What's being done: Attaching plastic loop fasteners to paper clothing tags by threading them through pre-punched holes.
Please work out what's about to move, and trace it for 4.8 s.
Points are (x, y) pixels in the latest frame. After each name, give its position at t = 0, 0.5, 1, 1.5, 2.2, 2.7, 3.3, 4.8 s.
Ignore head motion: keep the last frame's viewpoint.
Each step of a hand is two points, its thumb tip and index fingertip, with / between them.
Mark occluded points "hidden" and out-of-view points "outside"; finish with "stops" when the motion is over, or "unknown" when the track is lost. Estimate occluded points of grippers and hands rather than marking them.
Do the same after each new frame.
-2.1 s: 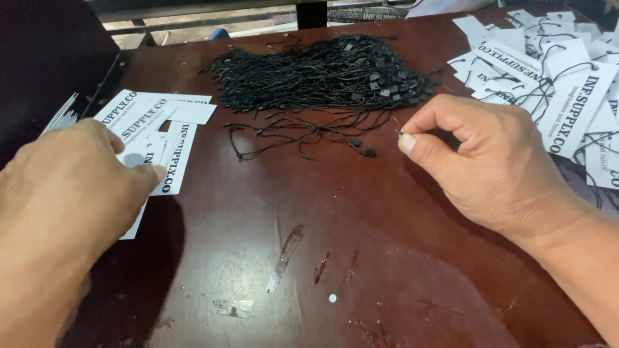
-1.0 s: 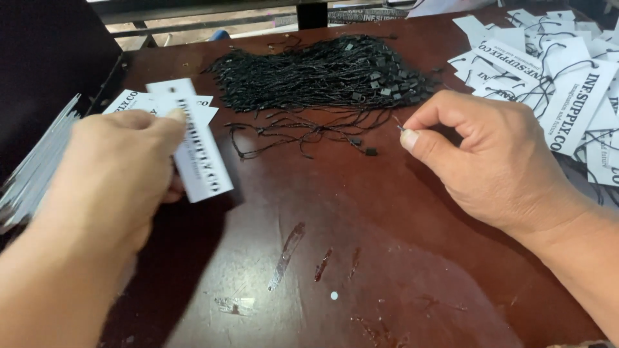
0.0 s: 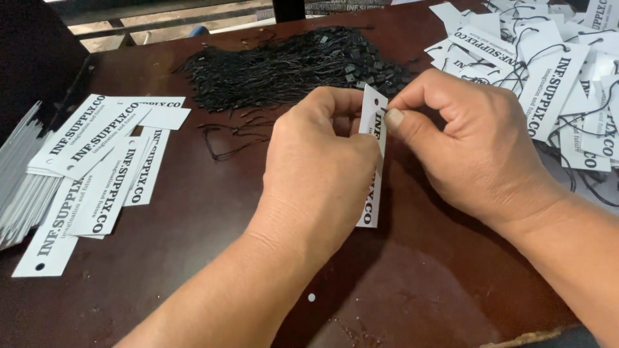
white INF.SUPPLY.CO paper tag: (373, 157) (379, 174) (378, 177) (414, 191) (446, 190) (431, 191) (419, 138) (431, 85)
black loop fastener string: (384, 109) (384, 117) (386, 116) (383, 130) (374, 134) (376, 145) (391, 98) (419, 80)
left hand: (366, 136)/(381, 115) (367, 154)/(386, 119) (369, 157)/(387, 116) (370, 145)/(381, 143) (364, 138)/(365, 160) (356, 142)/(360, 158) (348, 138)/(349, 157) (335, 144)/(352, 152)
right hand: (396, 117)/(396, 121) (389, 119)/(395, 127) (393, 122)/(392, 129) (392, 127)/(392, 134) (388, 129)/(380, 155) (388, 149)/(379, 155) (414, 98)/(414, 102) (443, 84)/(456, 49)

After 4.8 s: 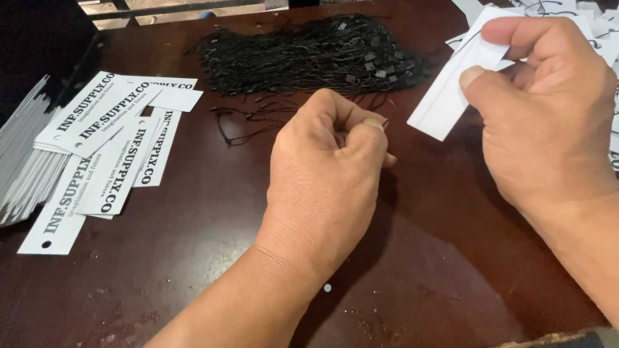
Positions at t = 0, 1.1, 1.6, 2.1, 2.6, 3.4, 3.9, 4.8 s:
white INF.SUPPLY.CO paper tag: (459, 75) (492, 32) (550, 69) (615, 78) outside outside outside outside
black loop fastener string: (447, 70) (491, 33) (592, 18) outside outside (595, 7) (567, 43) hidden
left hand: (362, 130)/(378, 140) (345, 118)/(346, 125) (393, 147)/(389, 167) (351, 114)/(359, 119) (345, 121)/(354, 127) (361, 112)/(370, 124) (359, 120)/(368, 132) (360, 133)/(365, 147)
right hand: (472, 74)/(489, 38) (491, 67)/outside (556, 31)/(555, 39) (617, 64)/outside (609, 78)/(606, 47) (544, 92)/(549, 44) (529, 98)/(537, 49) (531, 105)/(549, 55)

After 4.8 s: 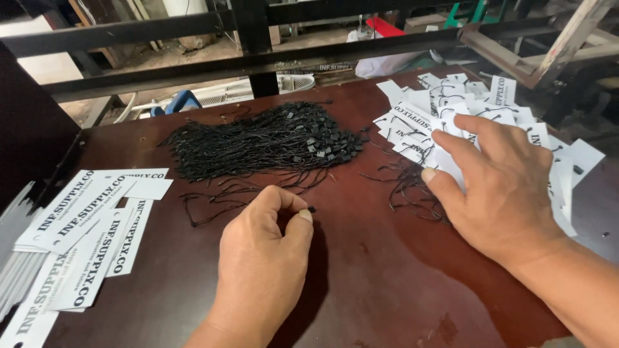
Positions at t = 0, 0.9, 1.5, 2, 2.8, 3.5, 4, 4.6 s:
black loop fastener string: hidden hidden hidden (296, 203) (325, 193) (384, 185) (338, 201) (338, 201)
left hand: (298, 215)/(304, 224) (284, 208)/(292, 212) (278, 203)/(284, 203) (242, 196)/(236, 185) (312, 198)/(314, 195) (253, 193)/(262, 198) (253, 199)/(263, 191) (298, 231)/(285, 238)
right hand: (434, 175)/(438, 138) (353, 183)/(338, 168) (342, 175)/(337, 164) (315, 203)/(307, 191) (337, 186)/(345, 196) (438, 156)/(436, 160) (393, 159)/(379, 145) (455, 155)/(449, 147)

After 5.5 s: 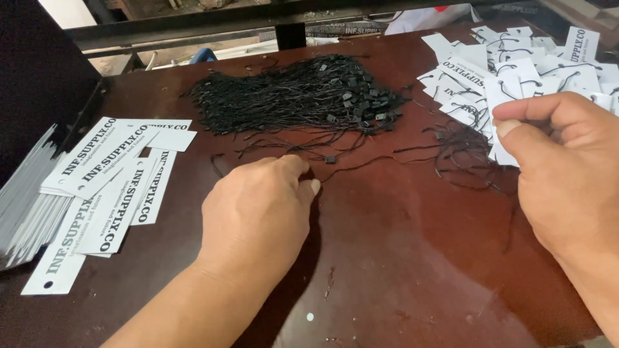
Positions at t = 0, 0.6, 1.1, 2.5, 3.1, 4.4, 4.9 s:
white INF.SUPPLY.CO paper tag: (115, 160) (115, 160) (115, 160) (128, 141) (120, 146) (309, 118) (334, 164)
black loop fastener string: (368, 162) (376, 162) (304, 184) (314, 191) (316, 188) (341, 140) (362, 149)
left hand: (306, 184)/(292, 199) (301, 160)/(284, 180) (311, 161)/(283, 164) (116, 158)/(82, 152) (124, 149)/(107, 156) (293, 172)/(326, 117) (349, 178)/(342, 148)
right hand: (503, 119)/(497, 114) (440, 147)/(428, 130) (298, 189)/(301, 195) (322, 195)/(328, 210) (324, 193)/(327, 208) (339, 147)/(336, 161) (367, 151)/(367, 162)

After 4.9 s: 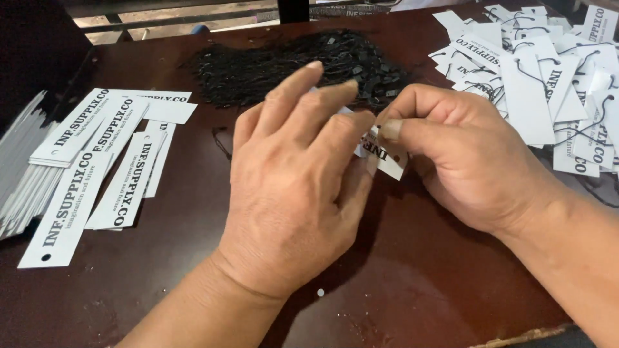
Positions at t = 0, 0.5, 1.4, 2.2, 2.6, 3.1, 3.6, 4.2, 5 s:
white INF.SUPPLY.CO paper tag: (356, 135) (354, 141) (366, 153) (328, 150) (339, 167) (336, 182) (373, 206) (398, 204) (435, 130)
black loop fastener string: (377, 126) (384, 132) (384, 124) (372, 124) (365, 132) (366, 135) (356, 150) (345, 146) (421, 87)
left hand: (369, 153)/(363, 120) (372, 169)/(370, 147) (378, 162)/(393, 145) (325, 135)/(350, 112) (350, 149)/(376, 136) (348, 162)/(374, 136) (345, 156)/(360, 154) (343, 150)/(331, 162) (310, 137)/(313, 155)
right hand: (383, 127)/(384, 138) (390, 132)/(387, 146) (390, 123)/(386, 137) (376, 130)/(378, 143) (368, 136)/(373, 153) (366, 136)/(369, 153) (361, 145)/(360, 157) (363, 145)/(353, 174) (435, 91)/(443, 73)

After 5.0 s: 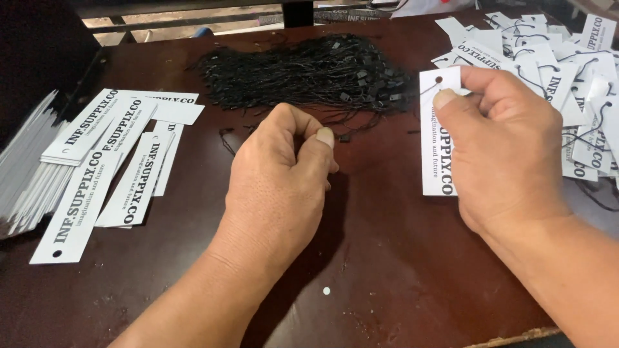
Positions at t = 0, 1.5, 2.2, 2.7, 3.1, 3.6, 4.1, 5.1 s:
white INF.SUPPLY.CO paper tag: (440, 132) (533, 77) (533, 80) (528, 96) (525, 104) stops
black loop fastener string: (427, 90) (525, 46) (520, 55) (508, 65) (498, 73) (496, 67) stops
black loop fastener string: hidden hidden hidden hidden hidden hidden (341, 133) (344, 156)
left hand: (319, 137)/(321, 155) (342, 156)/(336, 171) (341, 160)/(336, 173) (341, 159)/(336, 174) (341, 157)/(335, 172) (307, 124)/(310, 139) (278, 114)/(285, 125) (310, 135)/(313, 135)
right hand: (440, 94)/(447, 77) (540, 94)/(532, 70) (537, 98)/(526, 78) (526, 99)/(522, 80) (544, 77)/(523, 77) (529, 67)/(516, 50) (405, 139)/(381, 122) (372, 146)/(386, 154)

